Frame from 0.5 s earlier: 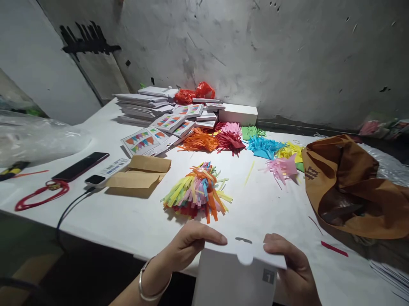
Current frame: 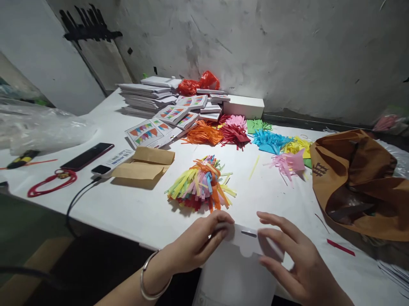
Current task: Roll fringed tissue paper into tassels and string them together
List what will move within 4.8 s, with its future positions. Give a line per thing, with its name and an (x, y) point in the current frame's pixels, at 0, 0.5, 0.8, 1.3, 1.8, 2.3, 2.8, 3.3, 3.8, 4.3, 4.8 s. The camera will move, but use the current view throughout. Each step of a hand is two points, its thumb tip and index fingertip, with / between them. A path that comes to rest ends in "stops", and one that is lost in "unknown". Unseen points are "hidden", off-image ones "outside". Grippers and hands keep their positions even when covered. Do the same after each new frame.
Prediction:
white printed cardboard package: (236, 274) (237, 278) (236, 278) (236, 282) (236, 281) (235, 281) (234, 279) (234, 281) (234, 281) (234, 281) (234, 285)
left hand: (223, 232)/(232, 228) (232, 221)/(236, 220) (233, 218)/(239, 217) (233, 216)/(239, 217) (236, 214)/(240, 214) (243, 226)/(241, 214) (240, 225)/(240, 214) (240, 226)/(240, 214) (239, 228)/(240, 215) (239, 230)/(241, 218) (239, 229)/(242, 219)
right hand: (265, 254)/(257, 236) (254, 238)/(239, 221) (255, 233)/(235, 215) (258, 238)/(238, 221) (255, 229)/(247, 226) (255, 228)/(253, 225) (252, 230)/(254, 231) (254, 227)/(259, 229) (255, 229)/(258, 229) (257, 235)/(256, 232) (256, 236)/(260, 234)

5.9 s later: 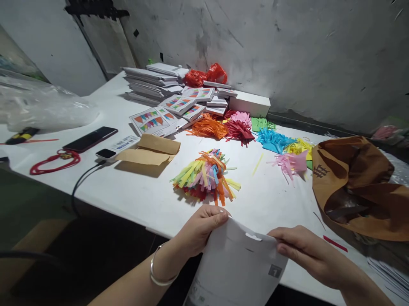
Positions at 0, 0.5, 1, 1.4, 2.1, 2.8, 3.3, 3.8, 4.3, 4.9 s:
white printed cardboard package: (235, 274) (203, 285) (100, 244) (89, 222) (117, 242) (165, 245) (149, 251) (163, 248) (125, 235) (125, 235)
folded brown paper sheet: (150, 152) (150, 152) (150, 152) (146, 158) (191, 216) (219, 224) (217, 226) (206, 236) (213, 237) (218, 243)
left hand: (230, 211)/(228, 232) (206, 218)/(212, 225) (113, 210)/(130, 223) (111, 192)/(115, 215) (156, 192)/(159, 176) (196, 204)/(197, 187) (193, 206)/(197, 190) (197, 214)/(206, 208) (201, 224)/(209, 196) (207, 228)/(214, 214)
right hand: (273, 243)/(269, 256) (265, 251)/(278, 269) unknown

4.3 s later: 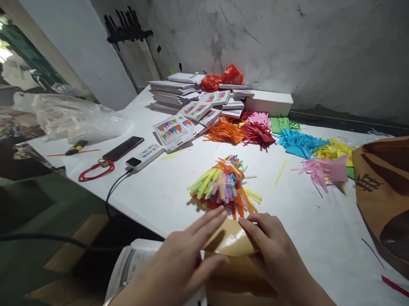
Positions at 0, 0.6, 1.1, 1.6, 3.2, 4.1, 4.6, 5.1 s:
white printed cardboard package: (135, 265) (135, 265) (135, 265) (135, 265) (119, 273) outside (283, 294) (287, 300)
folded brown paper sheet: (233, 263) (239, 272) (241, 280) (243, 280) (151, 169) (172, 174) stops
left hand: (220, 248)/(228, 214) (226, 253)/(234, 235) (224, 247)/(231, 252) (227, 249)/(232, 255) (169, 165)/(170, 157) (273, 232)/(270, 222) (273, 230)/(267, 234) (275, 235)/(276, 236)
right hand: (254, 240)/(240, 221) (251, 246)/(241, 236) (247, 247)/(243, 243) (247, 248)/(239, 246) unknown

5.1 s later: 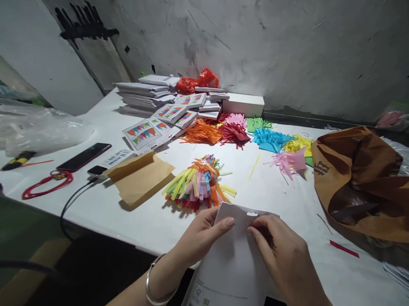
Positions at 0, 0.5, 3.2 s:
white printed cardboard package: (231, 267) (230, 266) (264, 203)
multicolored tassel bundle: (198, 184) (198, 184) outside
left hand: (235, 220)/(240, 222) (232, 218)/(238, 216) (268, 247)/(291, 227)
right hand: (254, 225)/(253, 227) (246, 219)/(244, 214) outside

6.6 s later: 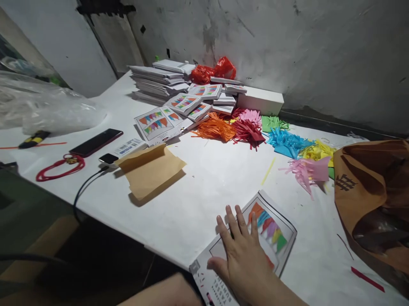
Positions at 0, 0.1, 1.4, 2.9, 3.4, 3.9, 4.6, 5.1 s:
white printed cardboard package: (246, 253) (249, 250) (264, 233) (282, 246) (287, 251) (289, 252) (293, 249) (296, 251)
multicolored tassel bundle: hidden hidden (276, 210) (290, 246) (292, 239) hidden hidden hidden
right hand: (208, 258)/(214, 218) (211, 256)/(215, 218) (294, 266)/(329, 220) (340, 295)/(358, 250) (351, 291)/(366, 240) (366, 279)/(391, 267) (364, 269)/(392, 277) (372, 265)/(386, 269)

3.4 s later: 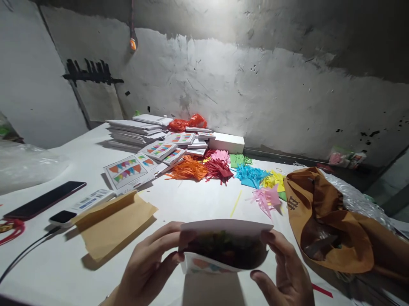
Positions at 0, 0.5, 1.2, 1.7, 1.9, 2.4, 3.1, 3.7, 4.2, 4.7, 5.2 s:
white printed cardboard package: (220, 253) (223, 255) (224, 252) (226, 252) (226, 250) (224, 252) (224, 262) (226, 260) (214, 268) (218, 267) (226, 262)
left hand: (178, 248)/(194, 236) (179, 243)/(191, 234) (181, 236)/(193, 231) (190, 232)/(195, 228) (194, 226)/(198, 223) (198, 226)/(206, 220) (208, 245)/(219, 245) (217, 254)/(223, 228) (222, 263)/(229, 230) (218, 253)/(228, 235) (220, 243)/(229, 233)
right hand: (257, 271)/(267, 237) (260, 258)/(272, 248) (266, 256)/(268, 252) (270, 252)/(267, 248) (269, 251)/(269, 249) (267, 239)/(270, 225) (256, 246)/(255, 246) (261, 253)/(248, 244) (241, 255)/(225, 236) (241, 253)/(231, 227) (259, 239)/(243, 227)

